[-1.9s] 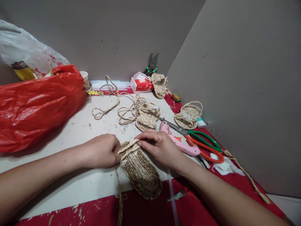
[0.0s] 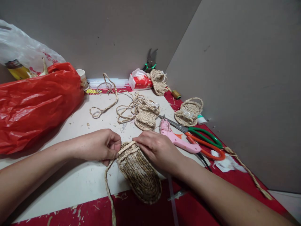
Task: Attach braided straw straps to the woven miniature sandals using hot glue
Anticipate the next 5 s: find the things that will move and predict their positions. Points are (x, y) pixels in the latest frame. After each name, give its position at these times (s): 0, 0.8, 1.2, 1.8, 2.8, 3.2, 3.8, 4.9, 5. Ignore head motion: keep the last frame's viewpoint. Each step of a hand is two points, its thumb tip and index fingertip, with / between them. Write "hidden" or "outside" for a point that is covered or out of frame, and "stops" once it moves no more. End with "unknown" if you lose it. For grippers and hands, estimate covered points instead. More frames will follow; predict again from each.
braided straw strap: (108, 168) (110, 170) (110, 169) (102, 191) (98, 172) (97, 173) (97, 173) (100, 171) (99, 171)
left hand: (117, 159)/(115, 157) (118, 158)/(118, 153) (117, 158)/(118, 153) (120, 176)/(120, 172) (121, 146)/(123, 152) (125, 146)/(126, 152) (121, 146)/(125, 149) (120, 145)/(126, 147) (120, 146)/(127, 147)
right hand: (137, 143)/(133, 145) (137, 144)/(134, 146) (137, 144)/(133, 145) (145, 150)/(140, 151) (140, 167)/(144, 173) (139, 169)/(146, 176) (136, 168)/(146, 177) (140, 169)/(146, 178) (141, 169)/(146, 179)

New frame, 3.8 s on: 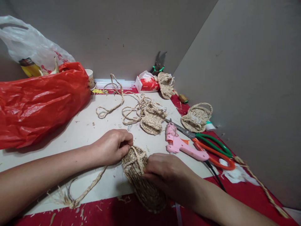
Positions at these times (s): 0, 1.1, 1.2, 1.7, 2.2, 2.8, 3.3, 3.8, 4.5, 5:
braided straw strap: (102, 173) (105, 171) (104, 171) (105, 171) (106, 170) (108, 168) (108, 168) (120, 177) (136, 159) (133, 162)
left hand: (126, 147)/(130, 151) (126, 146)/(131, 149) (126, 147)/(132, 148) (126, 148)/(134, 149) (129, 146)/(135, 149) (131, 144)/(134, 148) (131, 145)/(135, 149) (133, 145)/(132, 151) (131, 183)/(131, 190) (121, 190)/(129, 193)
right hand: (142, 171)/(151, 181) (146, 172)/(152, 182) (146, 172)/(151, 183) (144, 173)/(151, 180) (145, 177)/(149, 181) (144, 176)/(148, 178) (152, 168)/(153, 172) (164, 142)/(157, 141) (139, 145)/(133, 146) (140, 146)/(133, 146)

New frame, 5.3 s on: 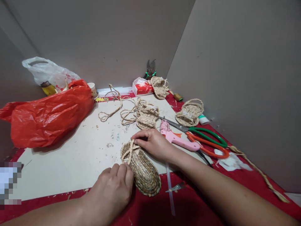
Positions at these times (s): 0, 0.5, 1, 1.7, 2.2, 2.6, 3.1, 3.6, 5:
braided straw strap: (130, 154) (134, 155) (135, 152) (123, 152) (127, 146) (125, 145) (125, 143) (124, 145) (128, 144)
woven sandal with narrow strap: (142, 168) (142, 168) (143, 167) (138, 160) (134, 161) (132, 161) (131, 159) (130, 156) (133, 157)
left hand: (120, 179)/(127, 176) (121, 178)/(130, 173) (125, 164)/(128, 165) (125, 156)/(125, 156) (125, 152)/(119, 151) (122, 150)/(117, 149) (121, 148)/(116, 148) (122, 150)/(116, 148) (125, 150)/(120, 149)
right hand: (136, 141)/(131, 141) (140, 144)/(137, 145) (144, 142)/(142, 139) (148, 133)/(149, 130) (146, 136)/(147, 131) (147, 139)/(145, 135) (147, 140)/(146, 138) (144, 139)/(144, 137) (147, 139)/(149, 136)

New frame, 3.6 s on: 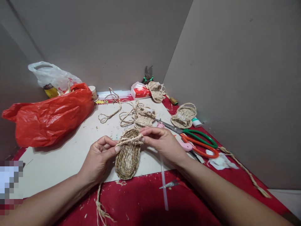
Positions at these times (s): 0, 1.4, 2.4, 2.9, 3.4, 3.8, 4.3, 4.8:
braided straw strap: (122, 144) (126, 143) (132, 165) (125, 183) (123, 182) (123, 183) (125, 182) (127, 175)
woven sandal with narrow strap: (128, 154) (130, 154) (129, 150) (127, 152) (127, 155) (128, 155) (128, 154) (131, 148)
left hand: (120, 149)/(115, 147) (123, 149)/(118, 148) (122, 145)/(119, 145) (126, 161)/(124, 139) (127, 149)/(124, 148) (128, 152)/(123, 149) (130, 155)/(125, 144) (126, 152)/(124, 154)
right hand: (140, 139)/(141, 137) (143, 138)/(145, 136) (142, 139)/(146, 138) (139, 142)/(142, 140) (138, 142)/(141, 141) (139, 143)/(140, 138) (138, 141)/(133, 134) (142, 135)/(138, 129)

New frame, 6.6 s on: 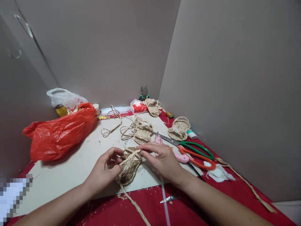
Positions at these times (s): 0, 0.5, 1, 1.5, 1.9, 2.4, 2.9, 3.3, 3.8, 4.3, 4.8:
braided straw strap: (123, 189) (120, 208) (122, 195) (125, 190) (124, 188) (123, 189) (119, 191) (120, 190) (124, 189) (128, 190) (129, 191)
left hand: (124, 166)/(124, 158) (135, 166)/(130, 165) (134, 159)/(132, 165) (134, 162)/(134, 168) (131, 158)/(130, 162) (131, 157)/(131, 163) (132, 161)/(129, 165) (132, 162)/(129, 168) (132, 158)/(133, 166) (131, 161)/(132, 168) (130, 162)/(131, 166)
right hand: (141, 151)/(135, 151) (137, 169)/(135, 168) (140, 161)/(133, 154) (134, 162)/(137, 159) (131, 161)/(137, 163) (134, 160)/(134, 159) (135, 161)/(132, 153) (135, 162)/(136, 161) stops

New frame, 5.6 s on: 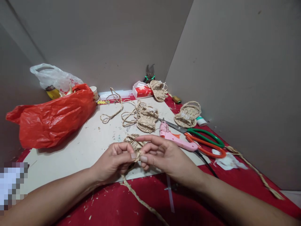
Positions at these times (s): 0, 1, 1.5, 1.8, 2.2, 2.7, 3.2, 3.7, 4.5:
braided straw strap: (127, 184) (126, 187) (126, 189) (127, 187) (133, 185) (135, 188) (128, 189) (128, 190) (126, 189)
left hand: (138, 155)/(132, 159) (137, 149)/(135, 155) (135, 147)/(132, 153) (134, 147)/(131, 153) (134, 153)/(133, 157) (134, 159)/(137, 162) (136, 149)/(133, 154) (139, 154)/(138, 164) (139, 152)/(132, 164)
right hand: (139, 157)/(135, 143) (142, 156)/(138, 154) (144, 158)/(138, 161) (138, 159)/(137, 155) (137, 156)/(139, 158) (138, 160)/(138, 156) (147, 157)/(137, 158) (144, 158)/(137, 158) (145, 158)/(142, 161)

